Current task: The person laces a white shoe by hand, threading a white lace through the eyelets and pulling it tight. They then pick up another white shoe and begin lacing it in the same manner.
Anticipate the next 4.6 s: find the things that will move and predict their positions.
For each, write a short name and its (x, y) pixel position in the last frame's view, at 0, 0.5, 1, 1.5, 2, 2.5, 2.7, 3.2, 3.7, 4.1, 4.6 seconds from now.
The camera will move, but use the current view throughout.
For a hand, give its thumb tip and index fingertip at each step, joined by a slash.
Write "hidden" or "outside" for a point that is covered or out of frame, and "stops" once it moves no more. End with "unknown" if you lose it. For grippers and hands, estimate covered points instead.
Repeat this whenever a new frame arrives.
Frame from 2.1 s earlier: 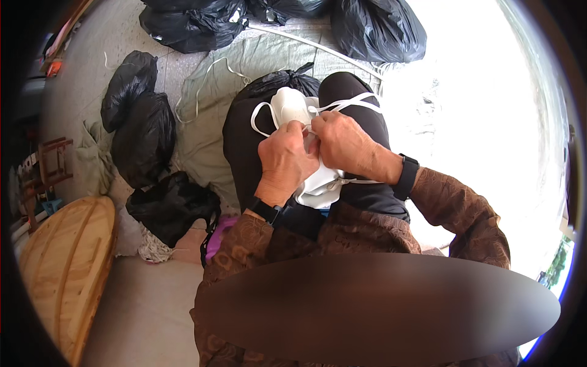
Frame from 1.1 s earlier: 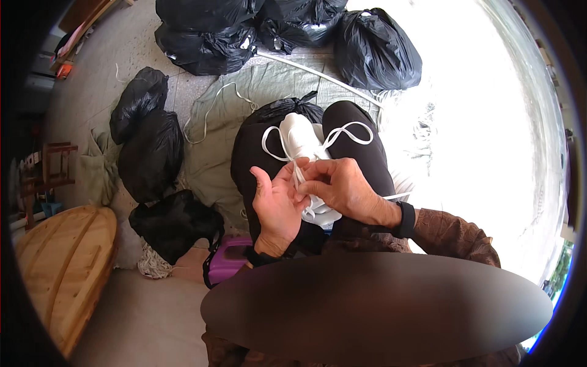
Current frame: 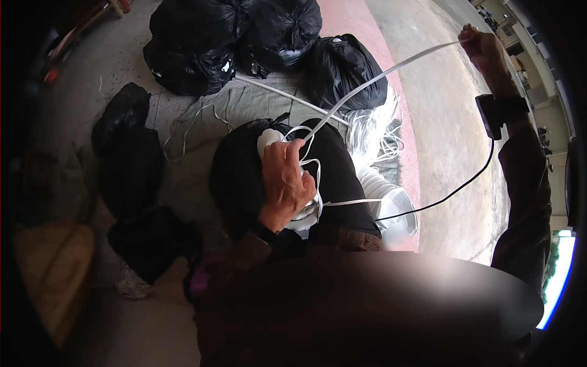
white shoe: (292, 179) (289, 188) (286, 171) (286, 171) (275, 181) (285, 178) (281, 171) (282, 180) stops
white shoelace: (321, 124) (319, 181) (299, 170) (299, 172) (294, 174) (301, 171) (295, 170) (295, 171) (295, 168) (296, 158) (286, 170)
left hand: (293, 173)/(293, 148) (309, 159)/(302, 164) (274, 165)/(274, 186) (284, 187)/(287, 194) (269, 160)/(259, 163) (279, 157)/(273, 158) (298, 178)/(296, 182) (275, 162)/(274, 166) (271, 156)/(262, 160) (300, 62)/(263, 96) (259, 129)/(257, 153)
right hand: (467, 23)/(463, 25) (443, 174)/(436, 174) (289, 185)/(281, 188) (290, 185)/(285, 185) (296, 194)/(290, 199) (300, 183)/(302, 197) (294, 188)/(294, 201) (295, 186)/(289, 196) (296, 184)/(289, 191) (290, 196)/(286, 198) unknown

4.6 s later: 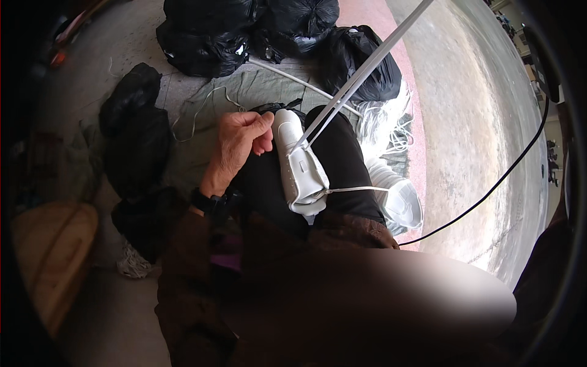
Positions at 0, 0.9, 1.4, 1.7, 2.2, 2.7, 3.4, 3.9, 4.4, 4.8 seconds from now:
white shoe: (300, 165) (300, 165) (295, 154) (292, 159) (292, 161) (287, 165) (294, 163) stops
white shoelace: (301, 153) (286, 167) (268, 192) (291, 164) (289, 158) (272, 166) (288, 157) (288, 156) (291, 156) (292, 154)
left hand: (276, 111)/(272, 134) (209, 224)/(196, 217) (302, 173)/(289, 159) (295, 170)/(281, 162) (249, 161)/(239, 177) (84, 246)/(85, 244) (272, 167)/(270, 165) (272, 167)/(271, 163) (280, 169)/(278, 165) (287, 176)/(281, 150)

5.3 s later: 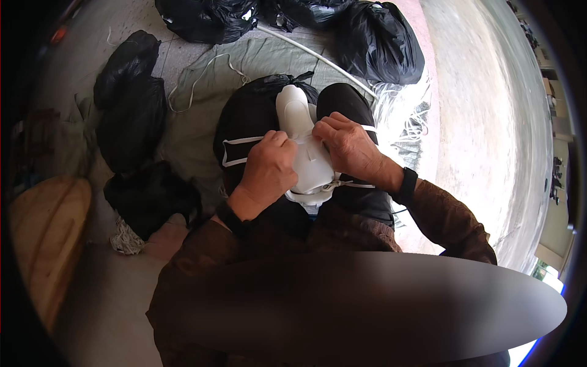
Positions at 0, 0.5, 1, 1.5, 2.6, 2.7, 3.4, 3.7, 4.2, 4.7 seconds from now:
white shoelace: (298, 138) (259, 139) (250, 143) (260, 140) (298, 146) (293, 146) (305, 140) (294, 144) (291, 145) (298, 144)
left hand: (286, 160)/(292, 151) (301, 157)/(297, 154) (296, 138)/(304, 138) (278, 142)/(285, 132) (273, 158)/(268, 158) (261, 160)/(256, 160) (291, 151)/(277, 157) (95, 201)/(96, 202) (262, 158)/(262, 155) (285, 150)/(280, 136)
right hand: (329, 145)/(320, 137) (324, 142)/(321, 135) (298, 160)/(303, 145) (314, 121)/(308, 132) (309, 137)/(307, 122) (309, 136)/(307, 124) (326, 140)/(327, 138) (329, 140)/(327, 132) (325, 146)/(321, 137) (325, 149)/(321, 131)

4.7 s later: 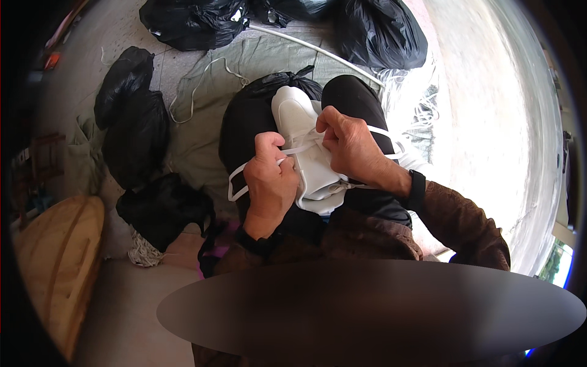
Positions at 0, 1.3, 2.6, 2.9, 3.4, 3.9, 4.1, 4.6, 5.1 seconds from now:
white shoelace: (301, 147) (304, 145) (286, 143) (286, 147) (280, 146) (303, 146) stops
left hand: (288, 155)/(281, 141) (332, 216)/(338, 197) (303, 187)/(328, 190) (264, 223)/(267, 235) (279, 182)/(274, 162) (308, 174)/(306, 170) (300, 165)/(300, 162) (295, 156)/(289, 156) (295, 160)/(287, 163)
right hand: (331, 148)/(324, 130) (334, 165)/(325, 159) (315, 187)/(303, 177) (304, 168)/(303, 154) (308, 158)/(298, 142) (333, 181)/(343, 168) (331, 179)/(339, 165) (328, 178)/(333, 168) (332, 188)/(331, 168)

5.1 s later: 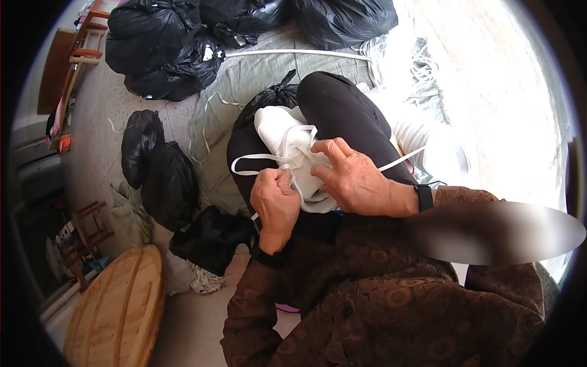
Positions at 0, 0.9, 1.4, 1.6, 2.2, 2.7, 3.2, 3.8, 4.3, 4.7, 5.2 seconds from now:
white shoelace: (286, 159) (288, 151) (286, 161) (286, 157) (322, 149) (296, 174) (295, 176) (285, 175) (303, 150) (290, 169) (293, 171)
left hand: (289, 172)/(283, 177) (300, 165)/(296, 165) (295, 168)/(282, 152) (272, 161)/(259, 147) (280, 163)/(275, 164) (298, 188)/(289, 189) (289, 189)/(287, 196) (209, 244)/(210, 253) (289, 178)/(282, 179) (169, 243)/(176, 251) (214, 208)/(216, 201)
right hand: (328, 187)/(318, 170) (329, 195)/(316, 157) (312, 163)/(310, 159) (316, 150)/(319, 147) (446, 56)/(445, 61) (310, 147)/(302, 140) (306, 156)/(291, 150) (334, 165)/(319, 146) (315, 114)/(323, 104) (325, 149)/(318, 147) (317, 150)/(307, 145)

